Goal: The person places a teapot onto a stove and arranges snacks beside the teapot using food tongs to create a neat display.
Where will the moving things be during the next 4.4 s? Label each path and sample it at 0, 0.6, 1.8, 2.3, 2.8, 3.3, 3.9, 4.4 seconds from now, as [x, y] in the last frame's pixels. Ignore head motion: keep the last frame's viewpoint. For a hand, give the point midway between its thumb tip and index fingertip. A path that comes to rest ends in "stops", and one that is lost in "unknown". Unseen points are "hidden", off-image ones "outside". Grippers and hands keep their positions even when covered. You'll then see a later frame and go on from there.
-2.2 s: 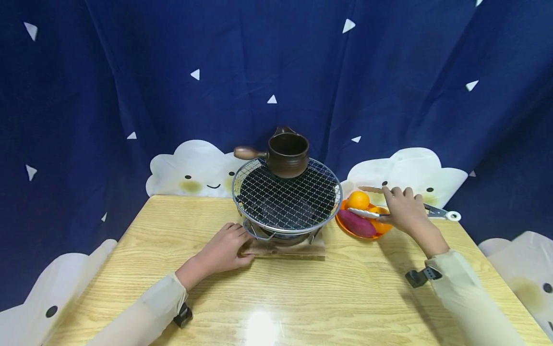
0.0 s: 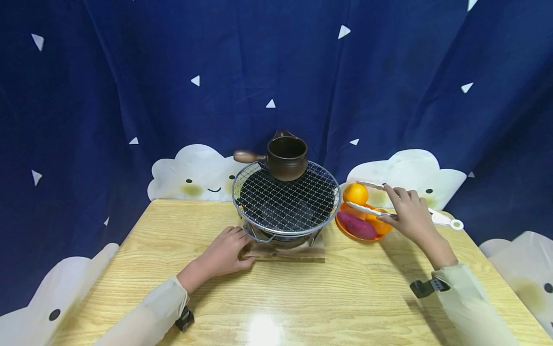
white-tipped metal food tongs: [397, 205] [400, 201] [395, 187] [393, 177] [389, 172] [383, 176] [376, 181] [370, 183]
orange tangerine: [355, 195] [357, 189] [353, 163] [350, 149] [346, 143] [338, 152] [330, 165] [326, 169]
right hand: [384, 202] [387, 199] [387, 180] [384, 171] [381, 167] [375, 172] [368, 179] [362, 182]

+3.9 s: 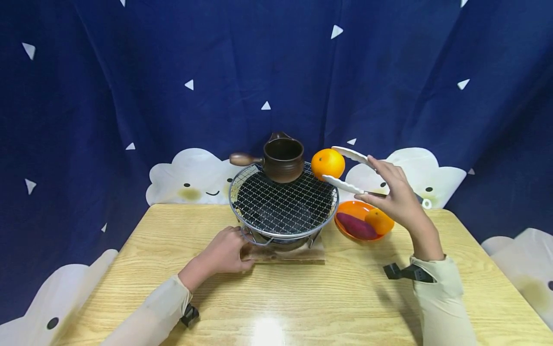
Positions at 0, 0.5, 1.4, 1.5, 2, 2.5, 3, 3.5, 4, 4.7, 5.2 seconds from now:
white-tipped metal food tongs: [374, 181] [368, 183] [366, 186] [366, 186] [370, 189] [370, 189] [369, 188] [367, 188] [365, 189] [370, 185] [379, 179]
orange tangerine: [327, 165] [323, 170] [320, 175] [321, 175] [324, 176] [323, 176] stops
right hand: [366, 179] [360, 182] [356, 187] [357, 187] [361, 189] [361, 187] [359, 187] [357, 187] [356, 188] [361, 185] [369, 178]

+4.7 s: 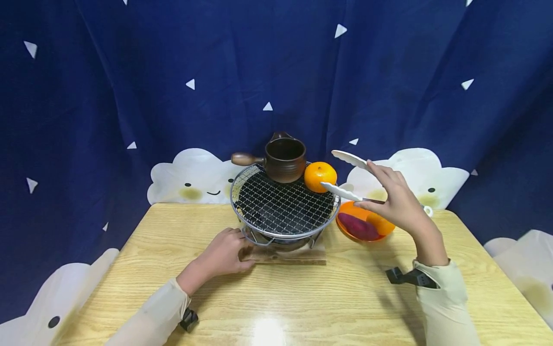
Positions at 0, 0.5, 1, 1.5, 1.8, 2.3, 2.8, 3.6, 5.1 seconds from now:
white-tipped metal food tongs: [372, 185] [381, 180] [394, 178] [417, 190] [427, 199] [433, 207] [436, 213] [431, 215] [417, 202]
orange tangerine: [380, 224] [380, 224] [380, 224] [380, 224] [380, 224] [380, 224] [380, 224] [380, 221] [363, 200]
right hand: [364, 185] [372, 178] [387, 177] [406, 187] [409, 196] [415, 207] [416, 215] [411, 218] [397, 201]

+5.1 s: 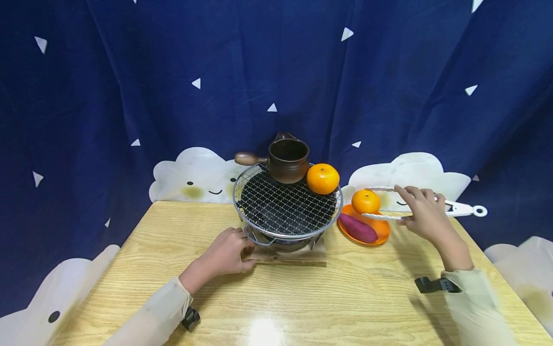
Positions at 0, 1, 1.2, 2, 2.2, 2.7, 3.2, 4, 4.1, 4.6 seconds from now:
white-tipped metal food tongs: [418, 206] [411, 188] [410, 184] [405, 173] [403, 171] [387, 171] [366, 172] [338, 183] [335, 183] [321, 187]
orange tangerine: [365, 202] [363, 171] [362, 165] [358, 147] [355, 144] [337, 149] [313, 154] [284, 168] [281, 169] [271, 174]
right hand: [398, 204] [400, 183] [399, 179] [399, 166] [398, 165] [381, 167] [359, 170] [331, 182] [329, 182] [315, 185]

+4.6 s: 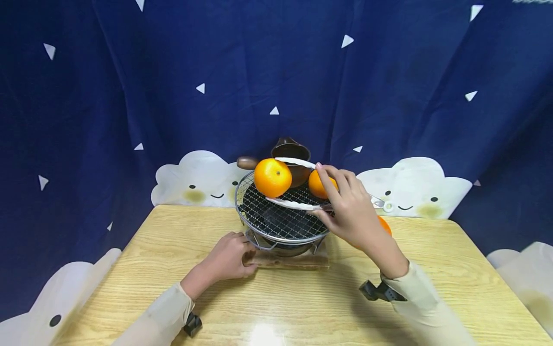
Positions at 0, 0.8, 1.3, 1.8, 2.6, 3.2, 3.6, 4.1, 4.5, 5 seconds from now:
white-tipped metal food tongs: [322, 190] [314, 194] [310, 196] stops
orange tangerine: [273, 178] [262, 183] [259, 187] stops
right hand: [317, 189] [302, 192] [297, 195] stops

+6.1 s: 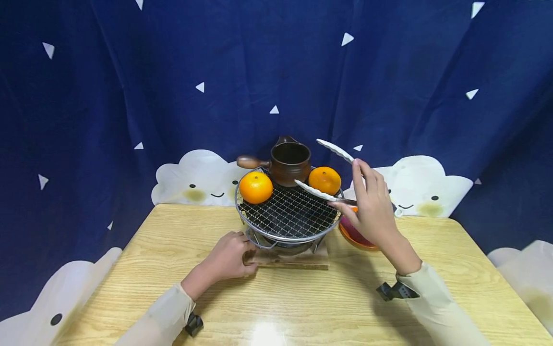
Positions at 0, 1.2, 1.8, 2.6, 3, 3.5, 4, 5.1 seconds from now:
white-tipped metal food tongs: [350, 184] [398, 191] [399, 204] [400, 215] [400, 219] [400, 224] stops
right hand: [345, 182] [390, 183] [390, 199] [385, 212] [382, 219] [382, 226] stops

